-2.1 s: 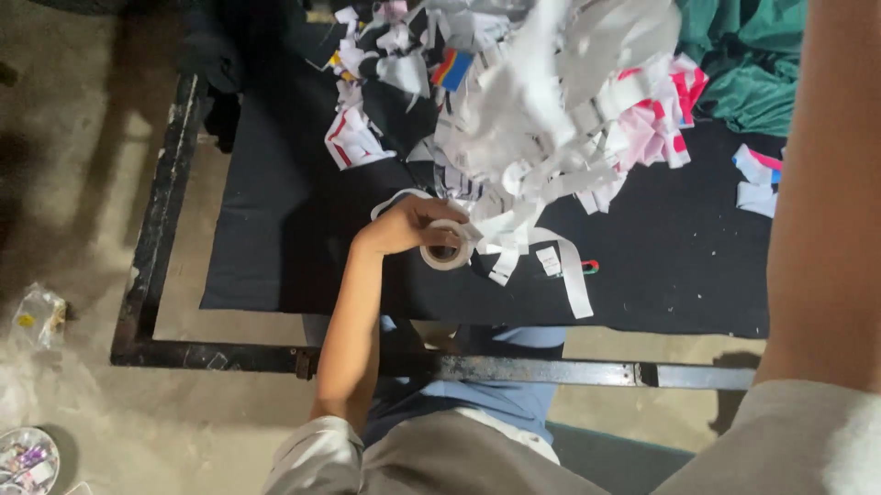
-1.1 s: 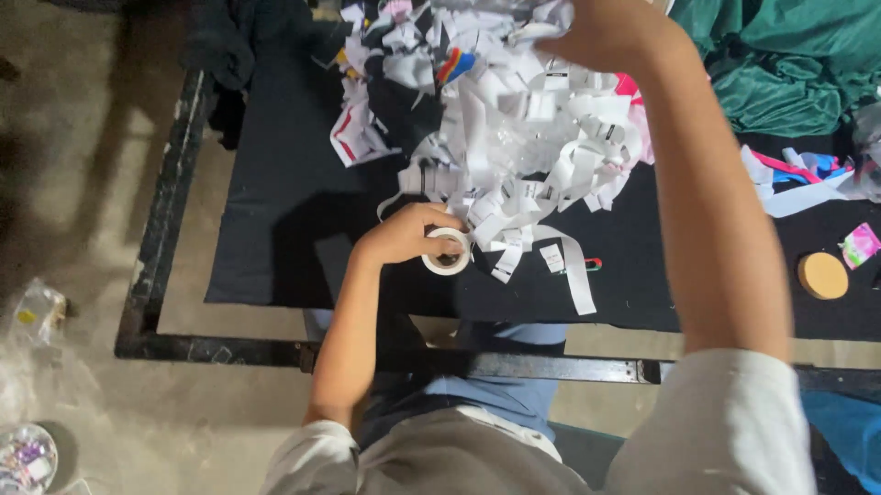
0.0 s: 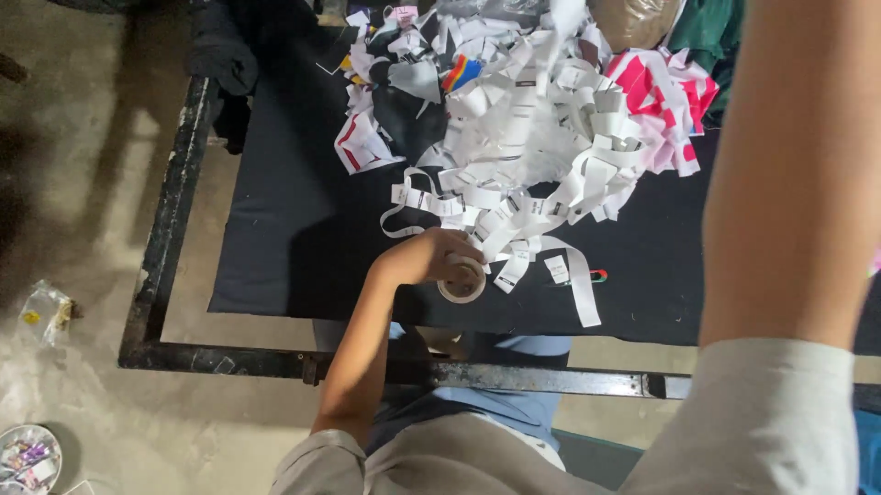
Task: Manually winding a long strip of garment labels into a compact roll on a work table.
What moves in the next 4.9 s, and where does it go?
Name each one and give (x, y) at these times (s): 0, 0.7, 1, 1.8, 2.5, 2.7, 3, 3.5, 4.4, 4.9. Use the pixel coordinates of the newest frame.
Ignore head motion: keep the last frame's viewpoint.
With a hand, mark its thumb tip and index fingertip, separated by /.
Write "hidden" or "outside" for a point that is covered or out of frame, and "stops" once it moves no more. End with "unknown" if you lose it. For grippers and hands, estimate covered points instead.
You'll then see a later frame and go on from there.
roll of white garment labels: (461, 279) (439, 297) (465, 296) (468, 269) (473, 279) (477, 276) (468, 270) (470, 273) (471, 269) (478, 261)
left hand: (476, 279)/(488, 263) (455, 292)/(465, 280) (489, 298)/(486, 276) (480, 285)/(494, 242) (481, 295)/(491, 273) (491, 299)/(499, 277) (475, 285)/(469, 248) (474, 284)/(464, 232) (492, 279)/(489, 255) (468, 226)/(488, 237)

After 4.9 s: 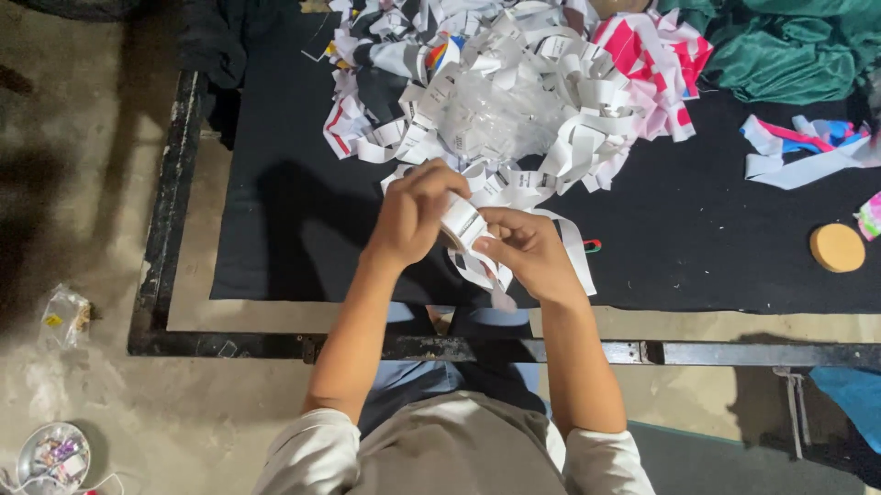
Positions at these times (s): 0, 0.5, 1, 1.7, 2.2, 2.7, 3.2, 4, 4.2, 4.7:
left hand: (443, 183)/(467, 196) (452, 197)/(467, 198) (425, 188)/(463, 204) (407, 191)/(447, 204) (462, 194)/(453, 207) (466, 209)/(458, 203) (420, 180)/(452, 198) (417, 173)/(443, 203) (417, 171)/(448, 195) (428, 189)/(449, 209)
right hand: (477, 242)/(469, 216) (473, 241)/(470, 207) (471, 242)/(463, 212) (456, 245)/(450, 213) (464, 238)/(459, 210) (464, 236)/(453, 216) (465, 227)/(456, 202) (470, 241)/(461, 210) (468, 235)/(460, 209) (456, 235)/(452, 207)

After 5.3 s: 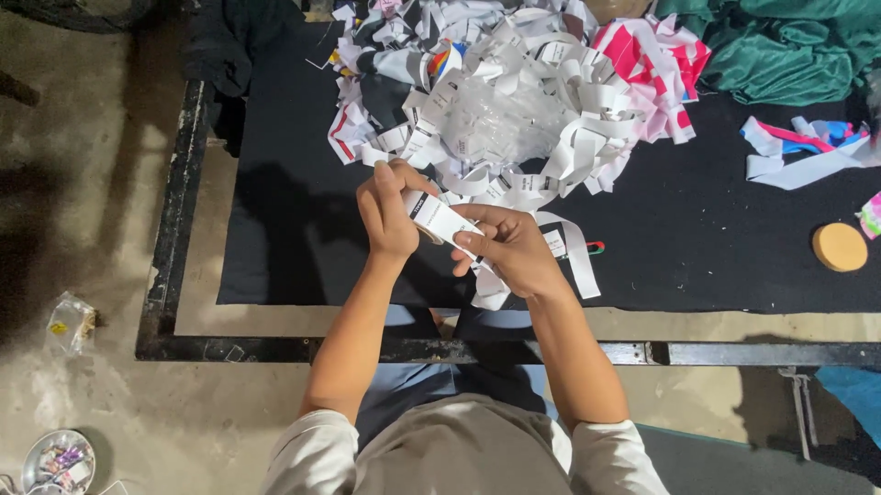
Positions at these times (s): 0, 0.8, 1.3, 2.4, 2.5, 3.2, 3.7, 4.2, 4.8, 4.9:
roll of white garment labels: (429, 214) (454, 231) (430, 215) (434, 214) (424, 213) (424, 217) (428, 218) (442, 219) (508, 193) (508, 192)
left hand: (378, 167)/(428, 201) (457, 205)/(452, 213) (358, 166)/(424, 195) (399, 179)/(434, 200) (364, 172)/(422, 199) (344, 171)/(410, 195) (358, 162)/(408, 196) (391, 162)/(434, 188) (504, 214)/(484, 180) (506, 215)/(488, 181)
right hand: (453, 238)/(451, 211) (451, 237)/(445, 215) (451, 238)/(449, 207) (459, 226)/(452, 201) (459, 222)/(454, 203) (449, 230)/(452, 232) (457, 232)/(461, 232) (460, 237)/(459, 215) (490, 218)/(501, 210) (489, 218)/(500, 210)

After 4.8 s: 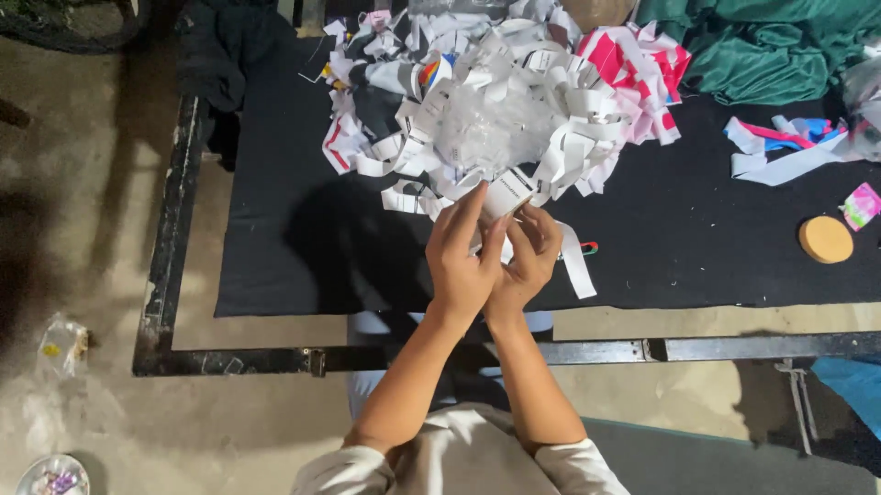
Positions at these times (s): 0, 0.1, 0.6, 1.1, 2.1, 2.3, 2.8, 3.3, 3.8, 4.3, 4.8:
roll of white garment labels: (507, 194) (506, 193) (502, 204) (511, 235) (559, 242) (546, 240) (530, 235) (523, 255) (513, 263) (503, 238) (491, 220)
tangled heap of white label strip: (493, 109) (493, 109) (493, 109) (493, 109) (490, 79) (478, 78) (446, 115) stops
left hand: (504, 215)/(483, 181) (505, 216)/(487, 183) (500, 226)/(492, 212) (491, 218)/(486, 218) (435, 35)/(440, 16) (446, 2)/outside (435, 172)/(402, 131) (513, 282)/(502, 260) (504, 286)/(497, 270) (497, 261)/(488, 248) (495, 241)/(479, 235)
right hand: (490, 218)/(500, 210) (489, 219)/(499, 210) (510, 224)/(503, 230) (493, 253)/(505, 240) (552, 258)/(560, 249) (539, 257)/(546, 251) (520, 250)/(528, 247) (521, 264)/(526, 274) (512, 274)/(518, 272) (514, 254)/(512, 244) (491, 251)/(496, 239)

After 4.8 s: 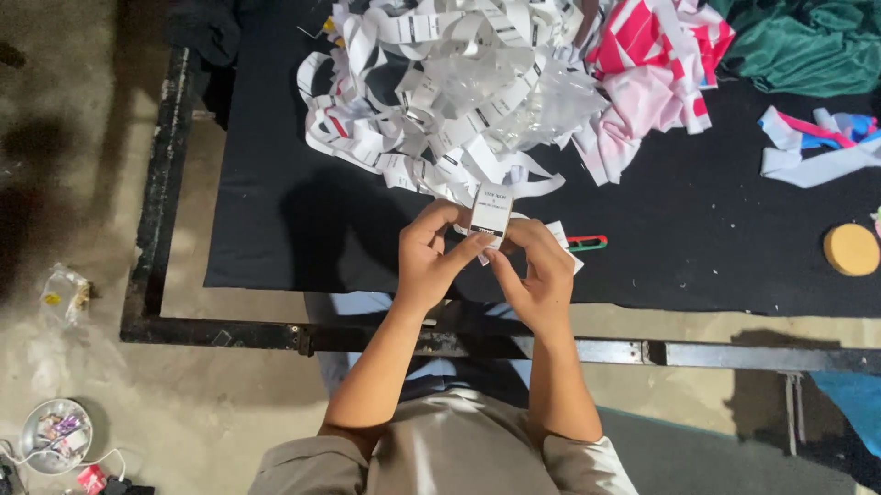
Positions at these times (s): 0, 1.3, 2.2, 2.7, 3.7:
roll of white garment labels: (490, 212) (494, 212) (494, 216) (509, 211) (504, 212)
left hand: (493, 236)/(476, 228) (485, 234)/(484, 231) (488, 240)/(484, 231) (492, 233)/(501, 212) (496, 237)/(496, 201)
right hand: (488, 247)/(495, 233) (492, 238)/(495, 224) (501, 238)/(499, 229) (508, 228)/(508, 227) (508, 222)/(504, 226)

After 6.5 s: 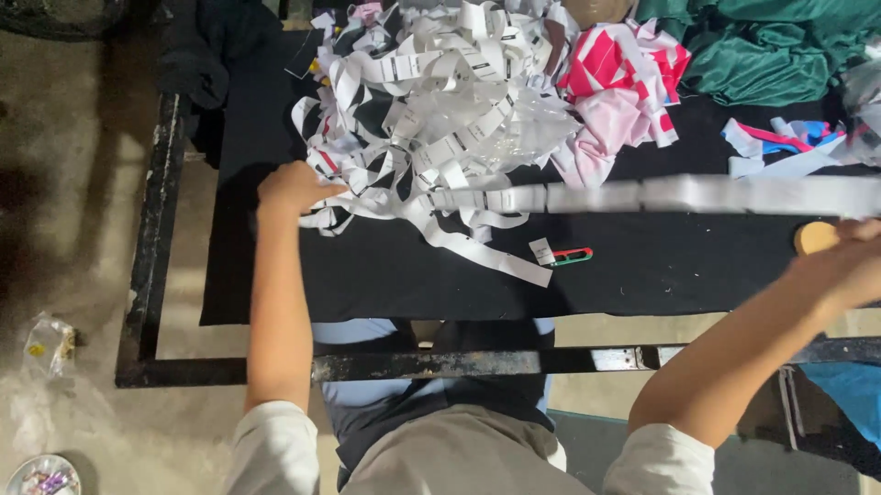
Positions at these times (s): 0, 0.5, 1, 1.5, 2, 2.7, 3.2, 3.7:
roll of white garment labels: hidden (552, 182) (503, 204) (504, 211) (505, 205) (501, 214) (509, 217) (507, 216)
tangled heap of white label strip: (434, 113) (425, 129) stops
left hand: (351, 188)/(310, 200) (524, 223)/(522, 179) (487, 246)/(487, 214) (486, 250)/(487, 218) (502, 252)/(485, 213) (484, 252)/(484, 214) (496, 249)/(508, 225) (503, 251)/(495, 203)
right hand: outside/(860, 245) (548, 200)/(556, 213) (494, 225)/(509, 230) (495, 237)/(511, 237) (503, 227)/(515, 230) (496, 237)/(504, 231) (484, 250)/(506, 225) (507, 241)/(510, 238)

